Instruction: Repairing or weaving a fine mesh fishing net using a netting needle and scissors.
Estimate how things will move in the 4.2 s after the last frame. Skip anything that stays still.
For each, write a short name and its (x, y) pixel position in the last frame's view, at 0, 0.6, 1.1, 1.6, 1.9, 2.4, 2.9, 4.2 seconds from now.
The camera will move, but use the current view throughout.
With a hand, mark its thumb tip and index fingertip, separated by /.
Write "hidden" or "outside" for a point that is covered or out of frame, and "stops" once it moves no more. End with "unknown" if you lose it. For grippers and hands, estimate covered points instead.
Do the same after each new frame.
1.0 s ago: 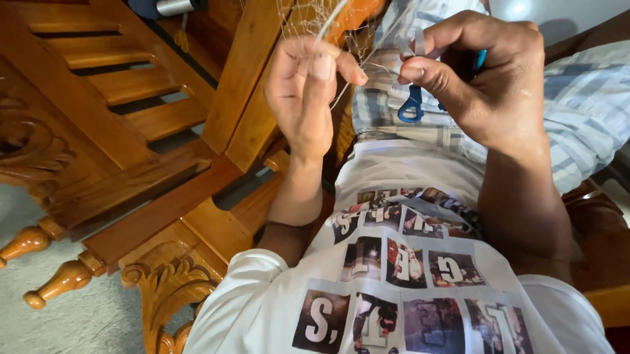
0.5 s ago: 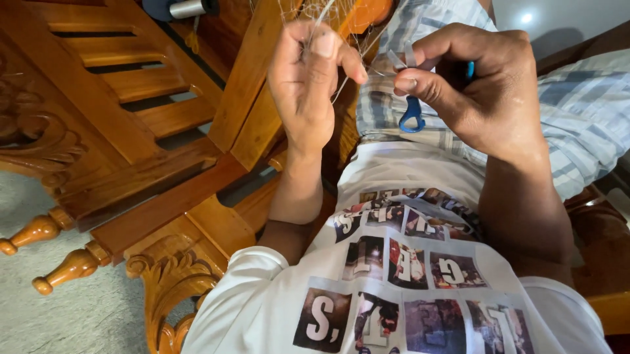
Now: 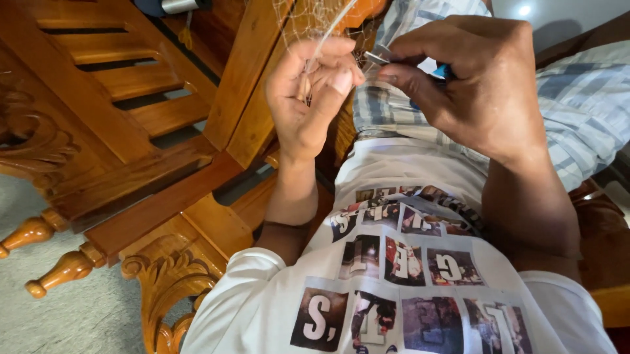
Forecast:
small blue-handled scissors: (413, 66) (458, 81) (448, 102) (433, 165) (439, 87) (416, 68) (409, 71) (426, 174)
fine mesh fishing net with white cord: (320, 24) (325, 34) (327, 38) (341, 32) (340, 35) (335, 36) (330, 37) (310, 31)
left hand: (343, 79)/(347, 53) (357, 83)/(351, 62) (349, 89)/(349, 70) (368, 84)/(367, 63) (362, 86)/(367, 59) (359, 89)/(363, 62) (351, 91)/(357, 67) (352, 67)/(330, 41)
right hand: (373, 71)/(390, 57) (431, 63)/(442, 57) (391, 120)/(403, 111) (412, 167)/(412, 159) (398, 88)/(415, 76) (379, 80)/(389, 65) (376, 92)/(381, 65) (401, 177)/(385, 165)

